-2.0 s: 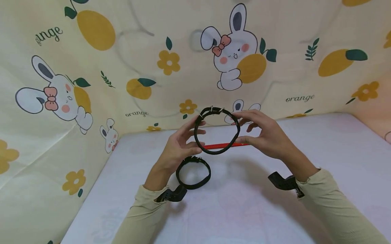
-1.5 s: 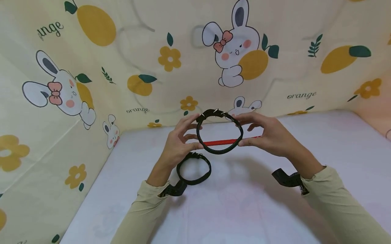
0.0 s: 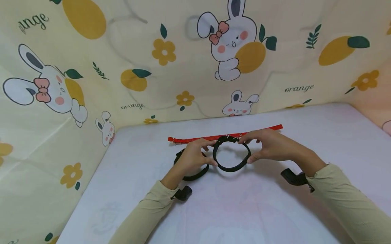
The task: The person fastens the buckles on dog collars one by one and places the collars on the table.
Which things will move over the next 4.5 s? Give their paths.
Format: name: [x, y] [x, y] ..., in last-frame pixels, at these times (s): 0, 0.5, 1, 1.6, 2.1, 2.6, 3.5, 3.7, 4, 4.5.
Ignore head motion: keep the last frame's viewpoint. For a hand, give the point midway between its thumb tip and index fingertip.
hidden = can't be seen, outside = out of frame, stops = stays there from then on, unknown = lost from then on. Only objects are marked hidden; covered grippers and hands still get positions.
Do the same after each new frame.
black dog collar: [232, 153] [233, 161] stops
left hand: [221, 153] [223, 161] [223, 160] [188, 134] [180, 141] [180, 144] [179, 137] [178, 134] [179, 126] [180, 120]
right hand: [246, 153] [246, 161] [246, 163] [261, 137] [274, 133] [276, 131] [271, 123] [271, 118] [274, 110] [275, 100]

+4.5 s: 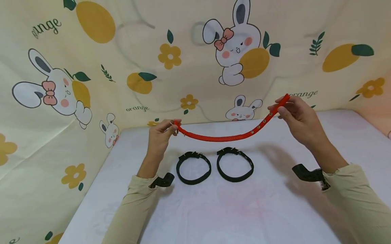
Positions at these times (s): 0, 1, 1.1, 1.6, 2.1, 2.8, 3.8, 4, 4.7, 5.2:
red dog collar: [232, 138] [231, 154] [232, 154] [228, 147] [225, 143] [224, 141] [223, 145] [223, 146] stops
left hand: [184, 123] [193, 123] [193, 123] [192, 121] [198, 125] [206, 130] [213, 136] stops
right hand: [279, 105] [258, 118] [258, 118] [256, 119] [242, 124] [230, 127] [224, 137] [224, 139] stops

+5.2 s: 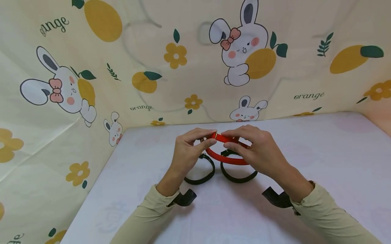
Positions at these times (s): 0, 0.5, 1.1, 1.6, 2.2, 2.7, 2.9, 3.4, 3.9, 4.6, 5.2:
red dog collar: [227, 149] [229, 148] [227, 144] [227, 141] [228, 145] [229, 145] [229, 144] [226, 143] [226, 148] stops
left hand: [220, 137] [220, 138] [215, 133] [211, 130] [215, 133] [219, 135] [217, 133] [216, 133] [221, 138] stops
right hand: [228, 142] [229, 142] [231, 141] [236, 134] [233, 137] [234, 137] [234, 137] [231, 138] [230, 141] [230, 142] [230, 138]

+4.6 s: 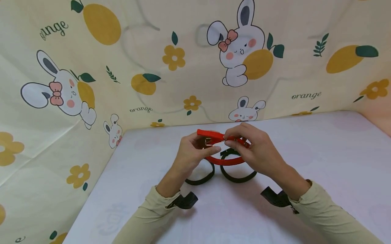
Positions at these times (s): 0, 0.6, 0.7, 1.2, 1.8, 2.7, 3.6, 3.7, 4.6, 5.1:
left hand: [221, 141] [222, 141] [222, 140] [224, 141] [223, 140] [224, 141] [223, 140] [223, 139] [221, 136] [214, 132]
right hand: [228, 142] [229, 138] [228, 134] [225, 138] [226, 138] [226, 143] stops

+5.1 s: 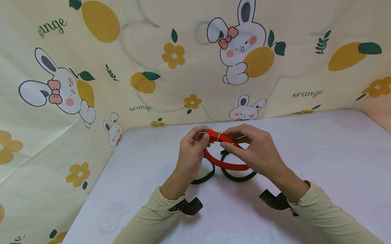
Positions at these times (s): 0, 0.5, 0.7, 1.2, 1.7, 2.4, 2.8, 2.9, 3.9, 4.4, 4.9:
left hand: [214, 131] [211, 128] [217, 130] [211, 130] [201, 125] [214, 131] [211, 129] [210, 129] [215, 131] [219, 134] [220, 135]

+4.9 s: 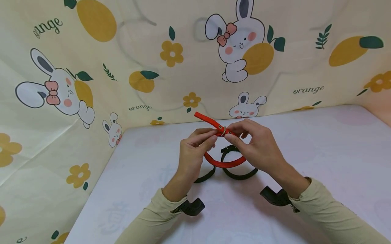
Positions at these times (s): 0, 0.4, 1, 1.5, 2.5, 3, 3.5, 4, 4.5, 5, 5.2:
red dog collar: [225, 146] [223, 145] [220, 143] [221, 141] [225, 138] [225, 143] [223, 143] [222, 145] stops
left hand: [220, 133] [217, 131] [206, 122] [205, 123] [211, 128] [222, 135] [221, 135] [221, 135] [222, 136] [220, 133] [220, 133]

